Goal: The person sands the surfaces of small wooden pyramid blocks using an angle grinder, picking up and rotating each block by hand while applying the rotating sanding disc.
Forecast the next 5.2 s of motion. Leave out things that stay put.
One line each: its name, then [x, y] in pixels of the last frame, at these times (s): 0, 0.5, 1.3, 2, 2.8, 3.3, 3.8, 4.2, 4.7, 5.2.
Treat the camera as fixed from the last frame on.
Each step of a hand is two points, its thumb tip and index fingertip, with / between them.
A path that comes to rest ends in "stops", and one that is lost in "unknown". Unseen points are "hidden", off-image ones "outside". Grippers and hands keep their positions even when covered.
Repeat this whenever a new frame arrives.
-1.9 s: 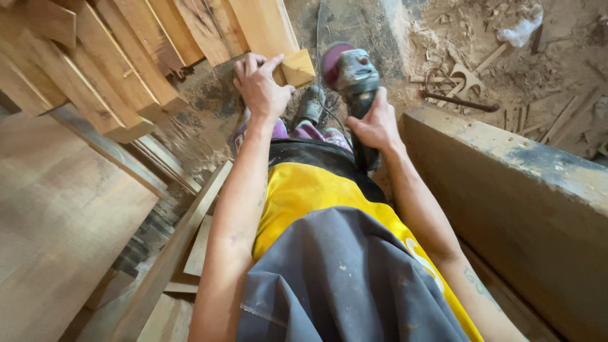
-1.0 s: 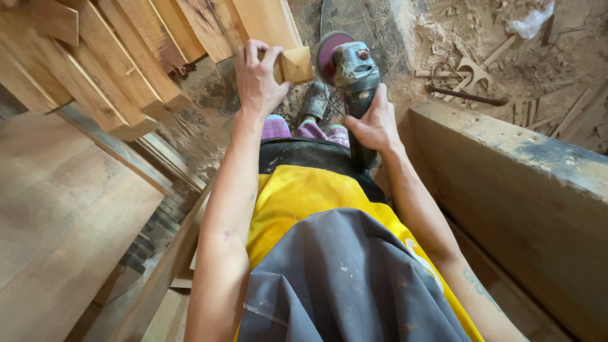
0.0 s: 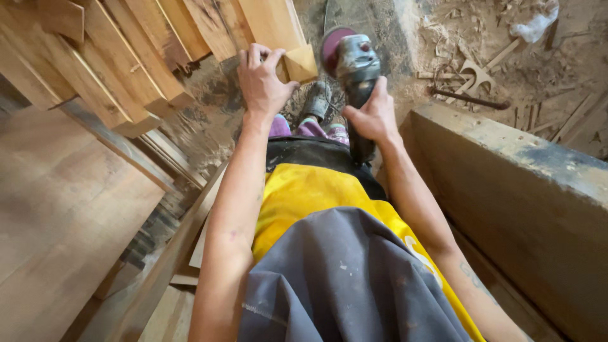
angle grinder with purple sanding disc: [359, 81] [370, 95] [355, 102] [356, 97] [367, 107] [361, 107] [360, 99] [360, 102] [370, 109] [362, 107]
left hand: [297, 87]/[282, 56] [298, 85]/[281, 58] [288, 84]/[291, 59] [291, 81]/[293, 61] [292, 85]/[290, 50] [296, 82]/[294, 56] [297, 85]/[293, 58] [296, 83]/[293, 59] [299, 72]/[276, 72] [302, 81]/[293, 47]
right hand: [345, 111]/[371, 88] [363, 112]/[369, 93] [358, 102]/[347, 108] [356, 100]/[348, 105] [367, 108]/[355, 114] [360, 107]/[349, 111] [358, 99]/[350, 107] [357, 100]/[351, 107] [368, 109]/[362, 113] [360, 106]/[353, 110]

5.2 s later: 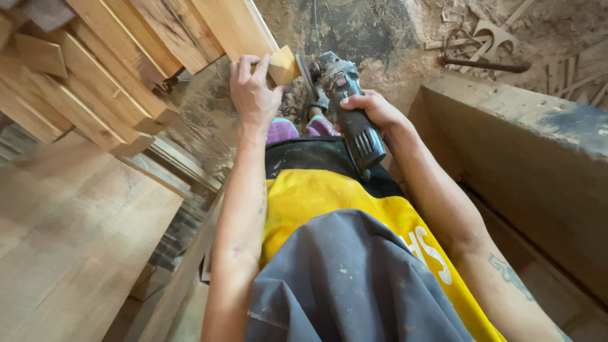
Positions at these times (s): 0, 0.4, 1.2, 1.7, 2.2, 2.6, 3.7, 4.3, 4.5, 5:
angle grinder with purple sanding disc: [349, 103] [343, 94] [346, 100] [347, 83] [324, 78] [325, 78] [380, 85] [371, 89] [372, 87] [344, 98]
small wooden pyramid block: [283, 66] [286, 67] [285, 68] [270, 61] [275, 63] [275, 62] [257, 56] [263, 61] [268, 67] [277, 65]
left hand: [282, 86]/[267, 54] [278, 87]/[269, 59] [277, 88]/[268, 61] [278, 86]/[243, 58] [272, 88]/[250, 63] [272, 88]/[251, 63] [232, 73]/[257, 55] [254, 55]/[238, 64] [261, 78]/[247, 60] [279, 82]/[271, 52]
right hand: [346, 102]/[340, 106] [341, 96]/[336, 102] [342, 100]/[339, 106] [336, 105]/[357, 76] [318, 105]/[343, 73] [318, 107]/[343, 78] [367, 99]/[376, 81] [359, 101]/[368, 81] [358, 105]/[367, 82] [346, 99]/[337, 103]

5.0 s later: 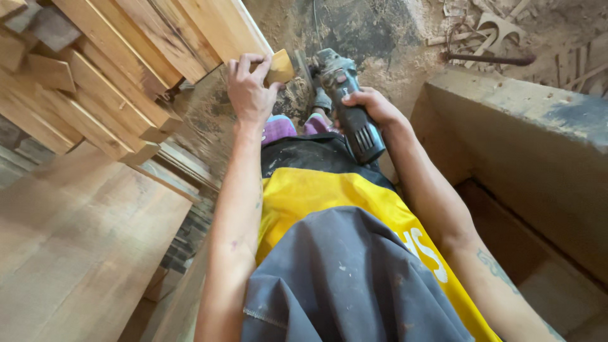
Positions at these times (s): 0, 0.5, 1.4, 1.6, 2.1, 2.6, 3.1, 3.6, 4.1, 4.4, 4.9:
angle grinder with purple sanding disc: [346, 99] [340, 92] [357, 82] [369, 93] [372, 84] [407, 118] [436, 155] [411, 147] [369, 114] [349, 107] [329, 98]
small wooden pyramid block: [279, 67] [287, 68] [266, 61] [273, 78] outside outside outside outside hidden hidden hidden
small wooden pyramid block: hidden hidden hidden outside outside outside outside [206, 43] [236, 90] [242, 81] [258, 86]
left hand: [281, 85]/[272, 56] [277, 87]/[272, 59] [276, 78]/[250, 63] [284, 90]/[270, 68] outside outside outside [221, 55]/[190, 23] [250, 97]/[219, 71] [260, 95]/[233, 77] [275, 100]/[251, 77]
right hand: [348, 100]/[339, 104] [337, 93]/[331, 102] [354, 90]/[349, 95] [369, 84]/[356, 94] [377, 81]/[362, 82] [398, 137]/[397, 108] [425, 174]/[425, 144] [417, 170]/[402, 129] [359, 147]/[356, 121] [340, 142]/[345, 115] [325, 136]/[332, 109]

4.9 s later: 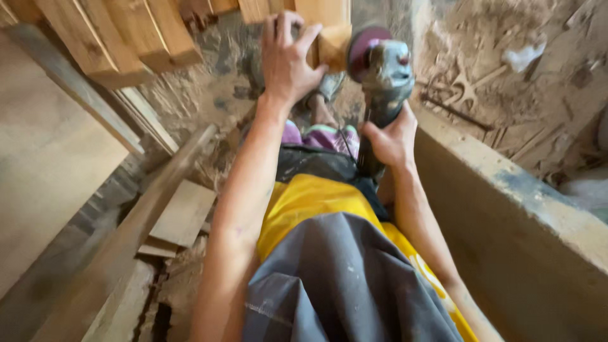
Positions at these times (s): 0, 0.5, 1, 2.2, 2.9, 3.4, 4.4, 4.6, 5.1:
angle grinder with purple sanding disc: [383, 90] [381, 86] [378, 88] [397, 95] [375, 86] [373, 83] [391, 102] [392, 100] [377, 86]
small wooden pyramid block: [333, 46] [334, 47] [335, 46] [323, 38] [327, 52] [326, 52] [322, 45] [318, 43] [328, 50]
left hand: [323, 69]/[316, 32] [324, 65]/[318, 29] [324, 64]/[318, 27] [333, 61]/[298, 42] [320, 62]/[315, 35] [320, 66]/[316, 36] [308, 51]/[296, 0] [326, 64]/[293, 45] [320, 66]/[311, 37]
right hand: [363, 126]/[380, 103] [363, 117]/[376, 95] [361, 117]/[375, 95] [377, 117]/[389, 103] [361, 115]/[379, 93] [360, 113]/[378, 93] [372, 126]/[387, 108] [371, 126]/[386, 106] [363, 118]/[382, 94]

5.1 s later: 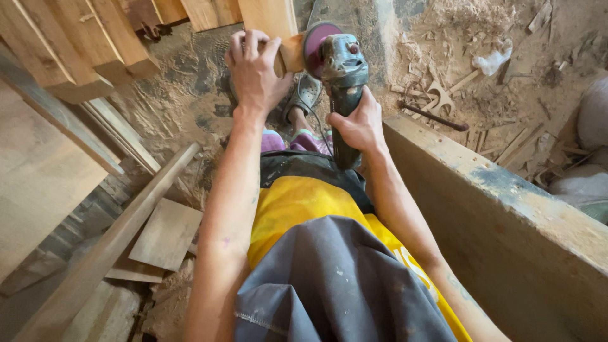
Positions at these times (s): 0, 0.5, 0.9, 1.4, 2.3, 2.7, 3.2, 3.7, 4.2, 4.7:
angle grinder with purple sanding disc: [343, 85] [350, 86] [355, 85] [360, 91] [346, 91] [345, 91] [345, 92] [358, 103] [350, 112] [348, 99]
left hand: [289, 71]/[277, 44] [292, 74]/[281, 47] [290, 75]/[282, 48] [291, 80]/[283, 51] [295, 73]/[279, 46] [291, 77]/[279, 45] [291, 74]/[280, 45] [289, 75]/[283, 34] [290, 70]/[285, 44] [277, 67]/[288, 47]
right hand: [332, 116]/[349, 94] [337, 116]/[353, 94] [341, 112]/[356, 90] [348, 117]/[364, 98] [334, 118]/[350, 95] [334, 118]/[350, 99] [330, 117]/[347, 97] [351, 120]/[354, 99] [354, 117]/[339, 114] [349, 99]/[336, 105]

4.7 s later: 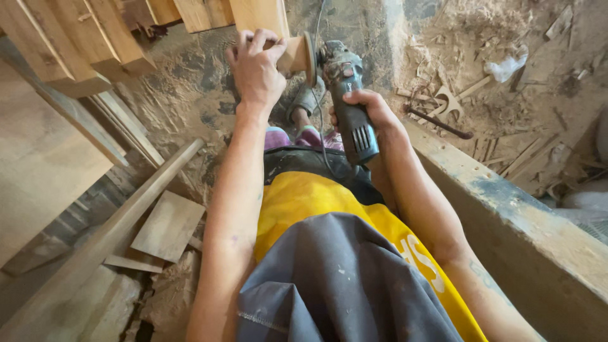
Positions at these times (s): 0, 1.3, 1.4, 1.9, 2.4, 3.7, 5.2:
left hand: [275, 62]/[286, 41] [295, 66]/[274, 46] [286, 63]/[285, 38] [278, 63]/[287, 45] [279, 66]/[285, 48] [284, 70]/[287, 42] [294, 74]/[263, 45]
right hand: [349, 97]/[337, 103] [353, 104]/[345, 107] [353, 105]/[344, 107] [348, 101]/[339, 107] [347, 102]/[337, 108] [348, 105]/[336, 114] [357, 104]/[349, 106]

